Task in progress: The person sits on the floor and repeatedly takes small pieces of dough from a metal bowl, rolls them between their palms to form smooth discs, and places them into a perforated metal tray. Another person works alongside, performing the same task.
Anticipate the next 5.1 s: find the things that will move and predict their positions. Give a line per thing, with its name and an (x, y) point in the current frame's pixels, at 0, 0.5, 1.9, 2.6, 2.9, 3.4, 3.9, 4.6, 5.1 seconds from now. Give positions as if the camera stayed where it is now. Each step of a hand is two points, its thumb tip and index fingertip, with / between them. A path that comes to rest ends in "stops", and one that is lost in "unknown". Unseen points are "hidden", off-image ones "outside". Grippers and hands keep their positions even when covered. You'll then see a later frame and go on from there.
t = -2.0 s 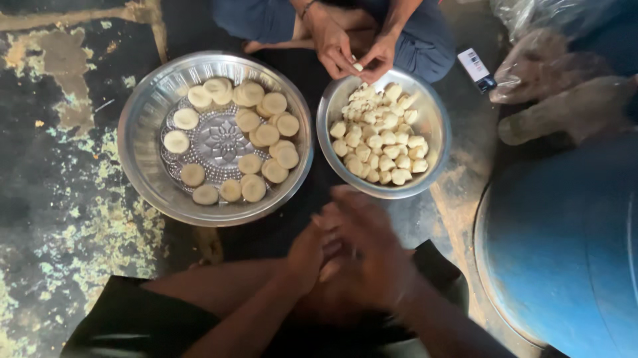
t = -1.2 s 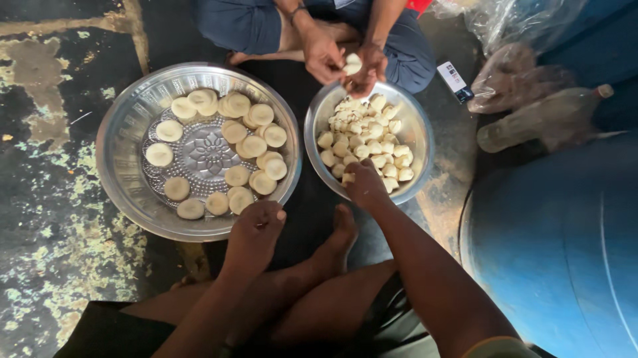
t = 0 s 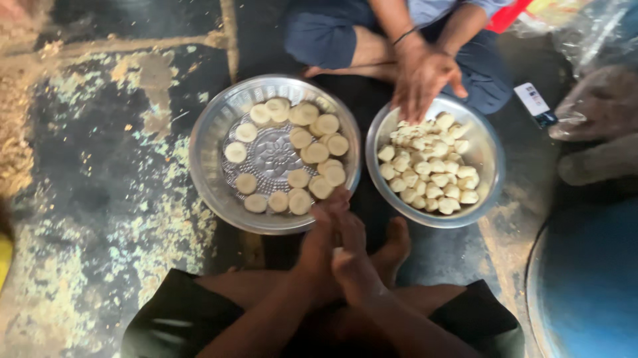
pale dough piece: (338, 252) hidden (335, 233) (336, 222) (337, 226) (337, 211) (316, 213) (317, 257) (326, 247)
left hand: (325, 205)/(352, 196) (327, 218)/(327, 175) (330, 213)/(320, 184) (316, 197)/(312, 164) (324, 188)/(322, 156) (314, 188)/(353, 201) (283, 185)/(318, 187) (318, 231)/(332, 198) (317, 205)/(340, 204)
right hand: (339, 246)/(344, 221) (348, 232)/(354, 200) (345, 211)/(346, 164) (370, 200)/(339, 161) (363, 190)/(341, 158) (366, 173)/(362, 147) (317, 224)/(319, 209) (308, 237)/(309, 202) (339, 187)/(334, 178)

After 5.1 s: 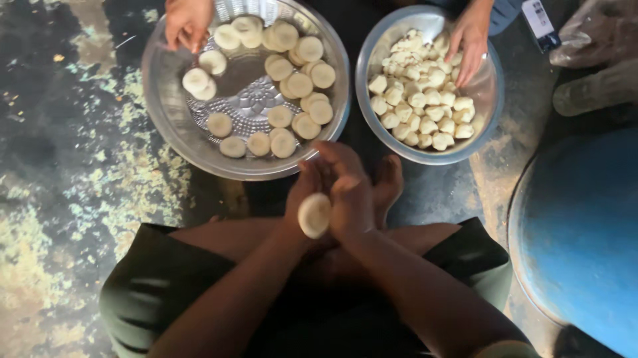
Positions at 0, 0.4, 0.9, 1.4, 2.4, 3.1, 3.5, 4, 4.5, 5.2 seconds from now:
pale dough piece: (314, 215) (297, 194) (254, 96) stops
pale dough piece: hidden hidden hidden (411, 113) (310, 181) hidden hidden (332, 192) (321, 209) (332, 193)
left hand: (300, 163)/(326, 159) (210, 113)/(218, 106) (193, 95)/(204, 97) (237, 94)/(246, 102) (281, 141)/(324, 122) (319, 172)/(319, 132) (361, 203)/(354, 165) (319, 160)/(308, 126) (328, 170)/(305, 133) (302, 152)/(316, 118)
right hand: (329, 150)/(320, 135) (302, 199)/(299, 188) (380, 114)/(381, 105) (407, 120)/(415, 106) (319, 171)/(318, 153) (330, 198)/(342, 144) (312, 182)/(328, 143) (326, 146)/(329, 109) (349, 160)/(331, 125) (358, 152)/(347, 105)

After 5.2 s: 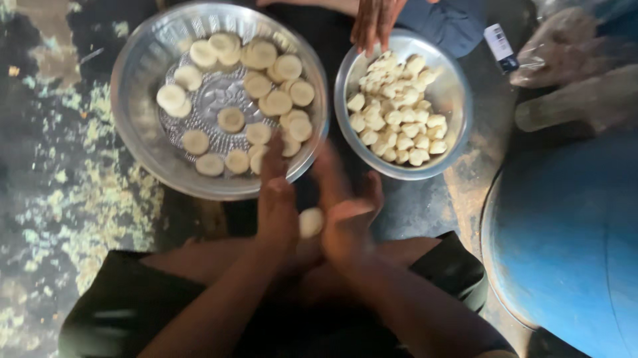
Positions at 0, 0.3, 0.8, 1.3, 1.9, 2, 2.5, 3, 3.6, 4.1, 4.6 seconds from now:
pale dough piece: (310, 223) (289, 186) (274, 211) (300, 260) (284, 220) (279, 215) (233, 129) stops
pale dough piece: hidden hidden hidden hidden hidden hidden hidden (371, 130) (295, 222) (293, 212) hidden
left hand: (277, 187)/(288, 152) (258, 176)/(302, 175) (218, 178)/(261, 163) (315, 217)/(320, 195) (268, 177)/(289, 165) (247, 163)/(272, 158) (121, 156)/(152, 140) (274, 169)/(271, 166) (267, 179)/(314, 173) (268, 180)/(304, 167) (298, 215)/(317, 176)
right hand: (330, 183)/(316, 138) (300, 197)/(304, 162) (273, 244)/(270, 215) (295, 241)/(286, 192) (315, 199)/(295, 188) (287, 213)/(281, 209) (293, 175)/(292, 168) (372, 142)/(367, 123) (300, 230)/(296, 211) (311, 210)/(311, 196) (342, 186)/(345, 158)

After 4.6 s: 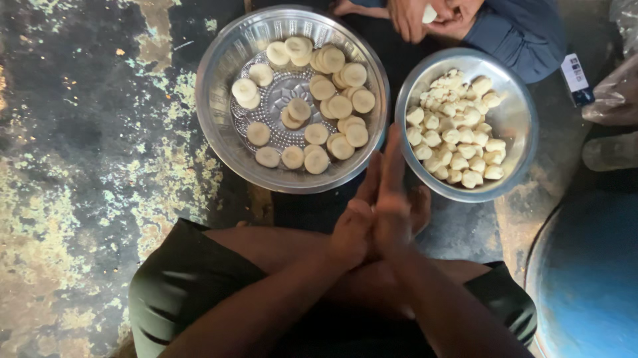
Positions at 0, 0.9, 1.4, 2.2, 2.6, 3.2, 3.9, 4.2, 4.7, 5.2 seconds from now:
pale dough piece: hidden hidden (358, 226) (355, 232) (361, 227) (364, 212) (335, 191) (333, 206) (342, 245) (329, 201)
left hand: (353, 202)/(375, 170) (347, 204)/(358, 151) (373, 205)/(347, 156) (362, 208)/(343, 165) (362, 214)/(350, 174) (344, 171)/(346, 140) (295, 154)/(331, 151) (303, 159)/(351, 163) (355, 217)/(355, 200) (320, 150)/(332, 147)
right hand: (398, 185)/(403, 159) (400, 192)/(408, 179) (373, 213)/(373, 179) (407, 223)/(376, 164) (381, 192)/(414, 186) (413, 178)/(382, 141) (335, 211)/(340, 184) (356, 221)/(342, 199) (352, 204)/(348, 170) (337, 202)/(332, 190)

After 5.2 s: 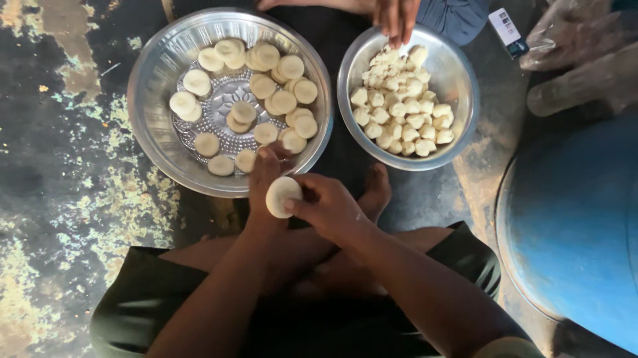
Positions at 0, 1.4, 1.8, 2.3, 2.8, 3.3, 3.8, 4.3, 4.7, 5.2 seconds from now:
pale dough piece: (284, 197) (246, 117) stops
pale dough piece: hidden (292, 198) (290, 205) (298, 208) (309, 211) (317, 213) (321, 210) (314, 218) (315, 215) (322, 189)
left hand: (262, 149)/(278, 143) (266, 144)/(303, 144) (267, 167)/(323, 162) (300, 182)/(297, 139) (311, 182)/(297, 137) (303, 183)/(290, 142) (304, 189)/(306, 182) (292, 173)/(311, 167) (309, 176)/(279, 142) (284, 166)/(332, 169)
right hand: (286, 198)/(283, 186) (304, 200)/(299, 185) (295, 205)/(305, 196) (314, 206)/(308, 140) (307, 203)/(330, 137) (359, 175)/(332, 145) (337, 179)/(352, 153) (319, 182)/(300, 142) (335, 169)/(316, 136) (372, 154)/(351, 109)

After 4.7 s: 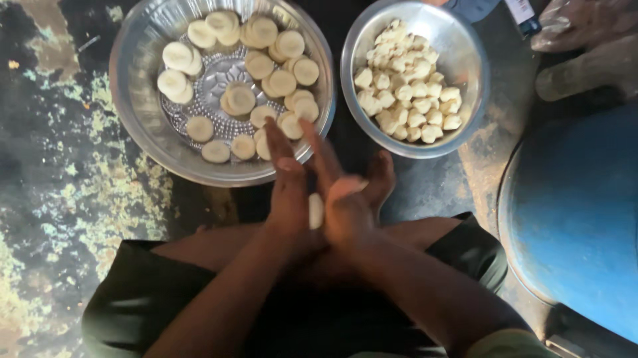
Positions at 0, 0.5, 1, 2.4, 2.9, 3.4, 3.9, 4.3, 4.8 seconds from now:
pale dough piece: (315, 211) (321, 184) (298, 173) (285, 204) (273, 194) (247, 100) stops
pale dough piece: hidden hidden hidden hidden hidden (356, 112) (314, 155) (292, 205) (309, 197)
left hand: (309, 173)/(276, 136) (282, 161)/(333, 163) (251, 153)/(287, 144) (286, 159)/(298, 151) (129, 116)/(132, 118) (165, 120)/(169, 118) (242, 130)/(266, 125) (247, 163)/(312, 137) (269, 156)/(305, 129)
right hand: (336, 164)/(315, 129) (377, 149)/(353, 99) (302, 183)/(303, 159) (305, 178)/(287, 161) (285, 200)/(279, 190) (350, 117)/(356, 98) (321, 164)/(313, 142) (296, 201)/(305, 192) (309, 168)/(311, 132)

